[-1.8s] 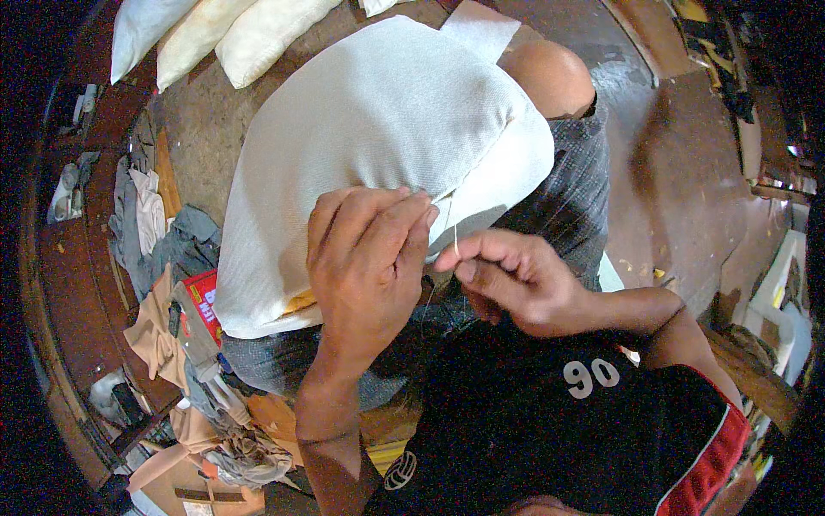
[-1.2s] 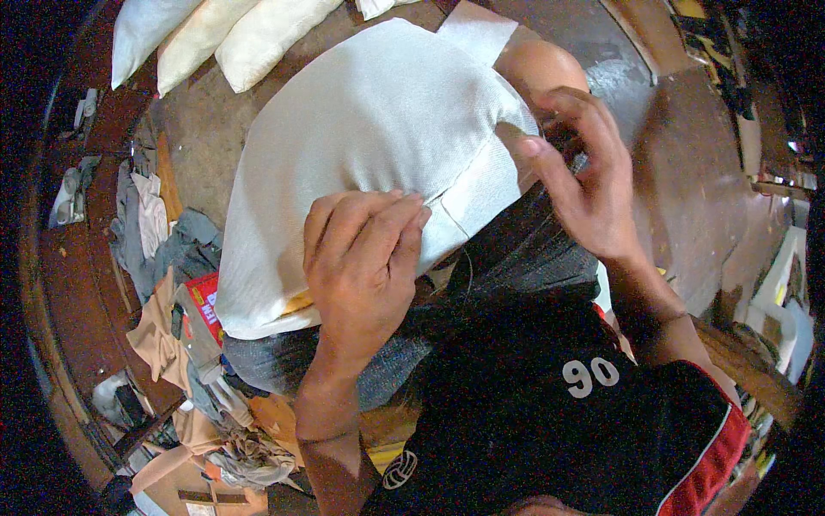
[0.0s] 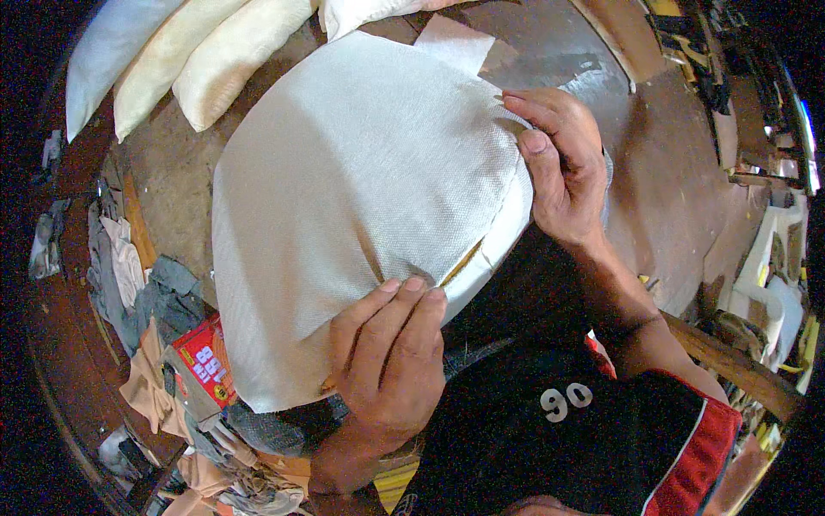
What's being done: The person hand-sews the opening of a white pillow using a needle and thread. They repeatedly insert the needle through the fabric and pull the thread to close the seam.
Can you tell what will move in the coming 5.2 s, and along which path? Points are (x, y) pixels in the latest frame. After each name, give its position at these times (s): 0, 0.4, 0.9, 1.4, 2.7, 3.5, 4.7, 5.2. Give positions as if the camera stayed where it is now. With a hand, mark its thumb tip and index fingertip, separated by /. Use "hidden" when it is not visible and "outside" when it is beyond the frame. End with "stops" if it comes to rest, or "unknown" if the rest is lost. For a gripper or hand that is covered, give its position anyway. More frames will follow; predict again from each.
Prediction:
white cushion with yellow foam filling: (361, 206) (358, 202) (350, 189) (335, 198) (348, 193) (348, 208) stops
sewing needle with white thread: (478, 260) (478, 260) hidden hidden (505, 271) (712, 164) (572, 290) (538, 202)
left hand: (425, 315)/(431, 288) (423, 301)/(412, 276) (386, 305)/(357, 277) (364, 319)/(364, 295) (394, 303)/(389, 285) (537, 428)/(546, 394) (432, 429)/(439, 415) (451, 416)/(450, 397)
right hand: (516, 135)/(513, 109) (540, 136)/(529, 114) (494, 258)/(505, 233) (459, 269)/(422, 249) (519, 278)/(503, 244) (711, 155)/(699, 124) (699, 133)/(694, 121) (509, 404)/(494, 384)

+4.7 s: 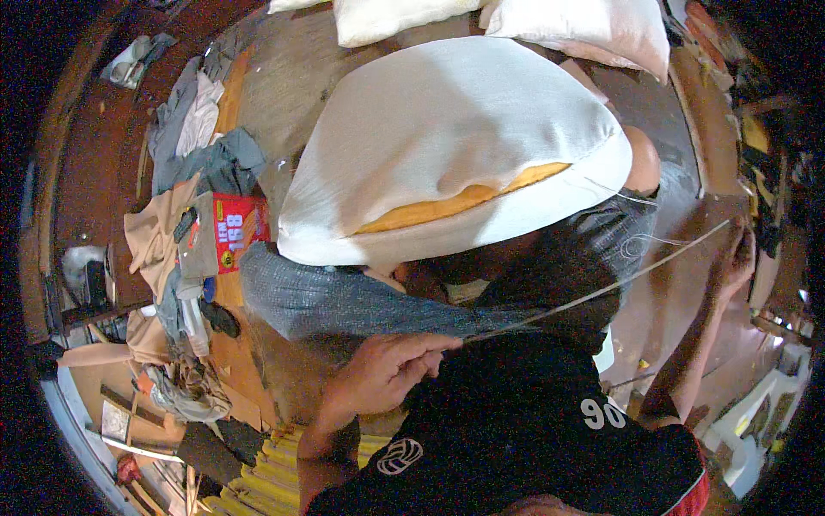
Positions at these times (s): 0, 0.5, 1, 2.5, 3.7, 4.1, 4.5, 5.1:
white cushion with yellow foam filling: (451, 152) (451, 152) (451, 152) (441, 138) (448, 133) (457, 129) stops
sewing needle with white thread: (606, 288) (609, 188) (551, 272) hidden hidden (646, 167) (620, 168) (605, 172)
left hand: (437, 360)/(451, 348) (468, 345)/(479, 322) (506, 301)/(516, 273) (493, 209)/(486, 188) (517, 200)/(516, 181) (531, 194)/(535, 165) (530, 188)/(533, 166) (535, 176)/(543, 162)
right hand: (739, 227)/(738, 218) (546, 323)/(549, 283) (576, 292)/(569, 257) (566, 196)/(554, 172) (570, 200)/(571, 186) (640, 178)/(637, 159) (622, 173)/(624, 158) (609, 176)/(611, 168)

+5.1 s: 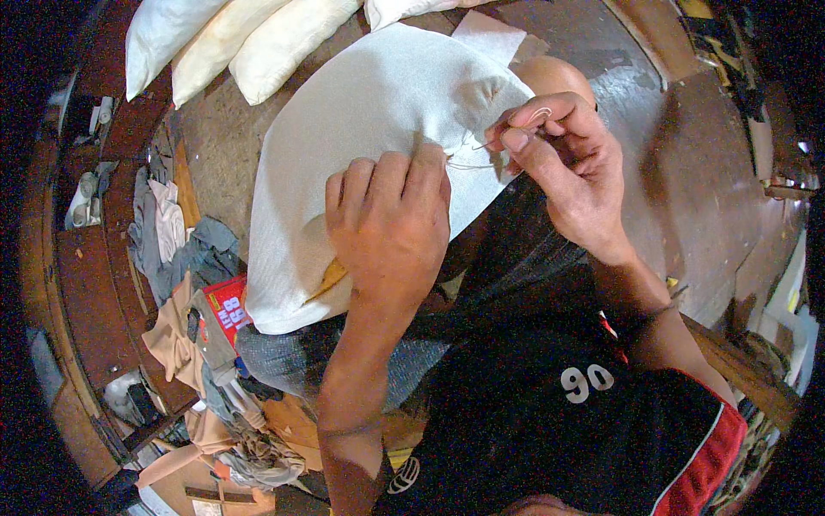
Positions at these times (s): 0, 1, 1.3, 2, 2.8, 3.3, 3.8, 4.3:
sewing needle with white thread: (503, 135) (482, 163) (481, 171) (479, 173) (475, 170) (471, 160) (471, 146) (466, 146)
left hand: (435, 172)/(435, 155) (436, 193)/(431, 170) (436, 192)/(429, 170) (438, 193)/(429, 172) (437, 192)/(431, 175) (437, 192)/(432, 173) (437, 192)/(429, 171) (438, 188)/(426, 169)
right hand: (509, 138)/(508, 127) (512, 165)/(494, 154) (510, 174)/(495, 161) (509, 181)/(491, 172) (505, 168)/(490, 162) (504, 161)/(485, 158) (505, 129)/(481, 135) (498, 120)/(478, 128)

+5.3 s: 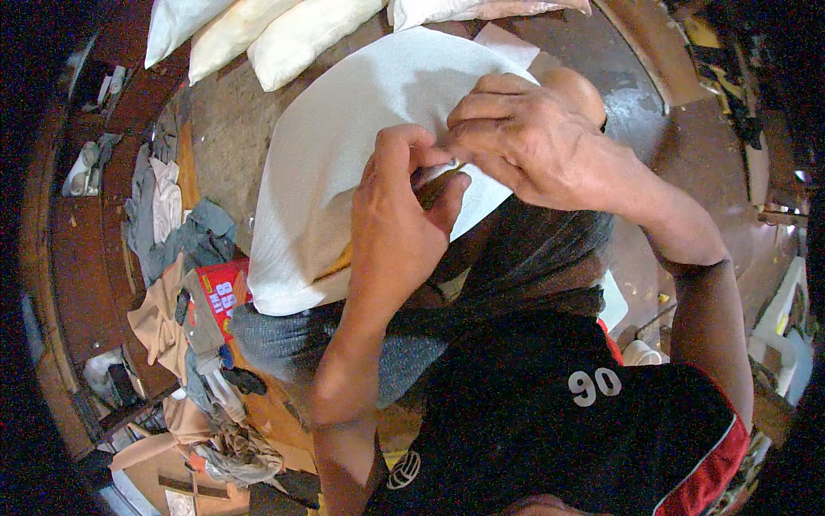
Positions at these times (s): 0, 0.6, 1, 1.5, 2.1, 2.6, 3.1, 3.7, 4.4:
white cushion with yellow foam filling: (367, 142) (394, 135) (380, 140) (392, 135) (411, 133) stops
sewing needle with white thread: (445, 161) (491, 220) (626, 268) (631, 286) (499, 239) (565, 291) (540, 251) (548, 248) (535, 234)
left hand: (457, 181)/(427, 140) (454, 177)/(436, 153) (462, 172)/(457, 156) (430, 183)/(428, 163) (416, 183)/(414, 162) (416, 179)/(413, 160) (412, 180)/(409, 160) stops
right hand: (478, 171)/(466, 158) (528, 294)/(519, 276) (653, 259)/(650, 262) (668, 308)/(678, 299) (510, 266)/(496, 246) (593, 327)/(580, 327) (616, 296)/(611, 288) (627, 214)/(628, 181) (589, 162)/(580, 134)

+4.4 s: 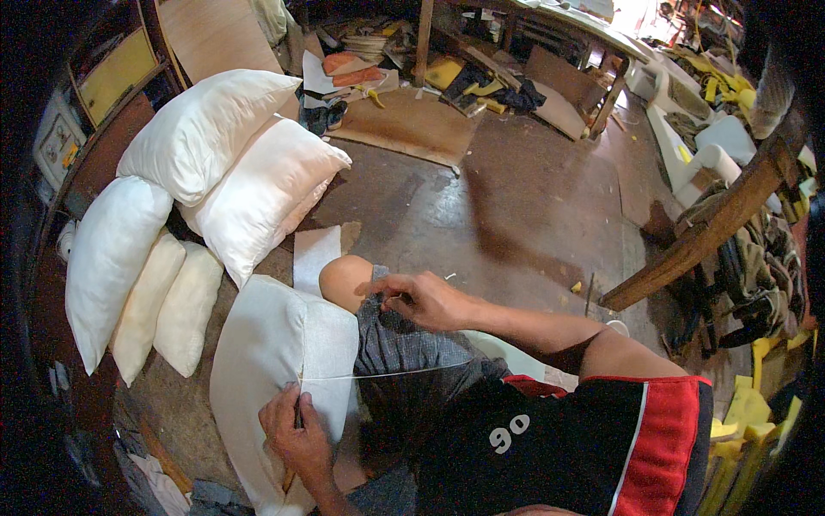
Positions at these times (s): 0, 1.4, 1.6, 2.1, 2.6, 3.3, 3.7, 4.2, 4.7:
white cushion with yellow foam filling: (278, 369) (274, 373) (275, 371) (277, 370) (278, 370) (278, 370) (276, 373) (269, 378) (264, 386)
sewing needle with white thread: (393, 374) (370, 378) (372, 374) (376, 375) (376, 375) (374, 375) (363, 288) (366, 372) (342, 323)
left hand: (303, 400)/(293, 390) (305, 401)/(296, 391) (305, 400)/(296, 390) (305, 400)/(295, 390) (304, 399)/(295, 390) (305, 399)/(295, 390) (306, 400)/(297, 391) (310, 396)/(300, 386) (322, 388)/(307, 375)
right hand: (386, 303)/(369, 291) (356, 302)/(346, 291) (355, 298)/(347, 288) (353, 300)/(343, 285) (352, 304)/(342, 296) (352, 302)/(342, 294) (361, 289)/(351, 286) (359, 322)/(338, 316) (342, 327)/(334, 327)

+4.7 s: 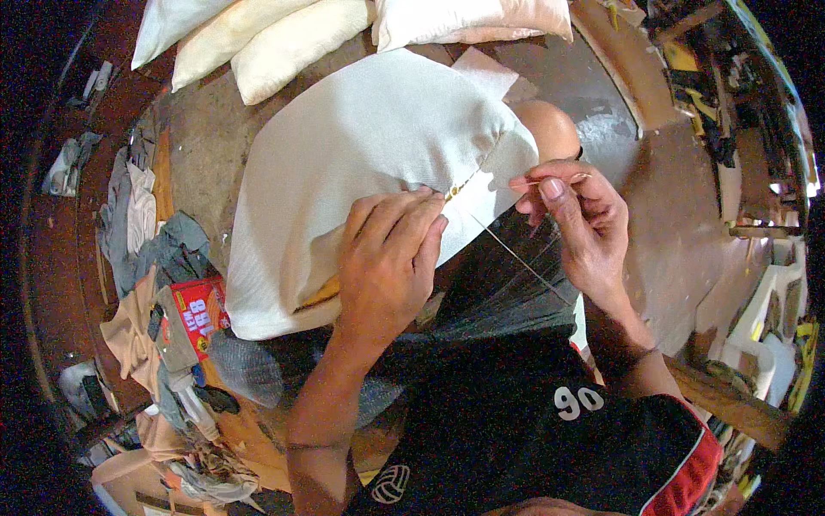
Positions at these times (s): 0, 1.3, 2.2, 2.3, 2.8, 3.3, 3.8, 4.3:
sewing needle with white thread: (544, 182) (485, 199) (485, 198) (485, 199) (482, 201) (482, 201) (478, 190) (474, 196)
left hand: (438, 223)/(440, 198) (434, 224)/(430, 212) stops
right hand: (543, 186)/(528, 176) (506, 200)/(490, 194) (506, 203)/(489, 194) (505, 203)/(489, 194) (503, 207)/(488, 197) (502, 207)/(488, 197) (504, 196)/(488, 190) (500, 198)/(485, 195)

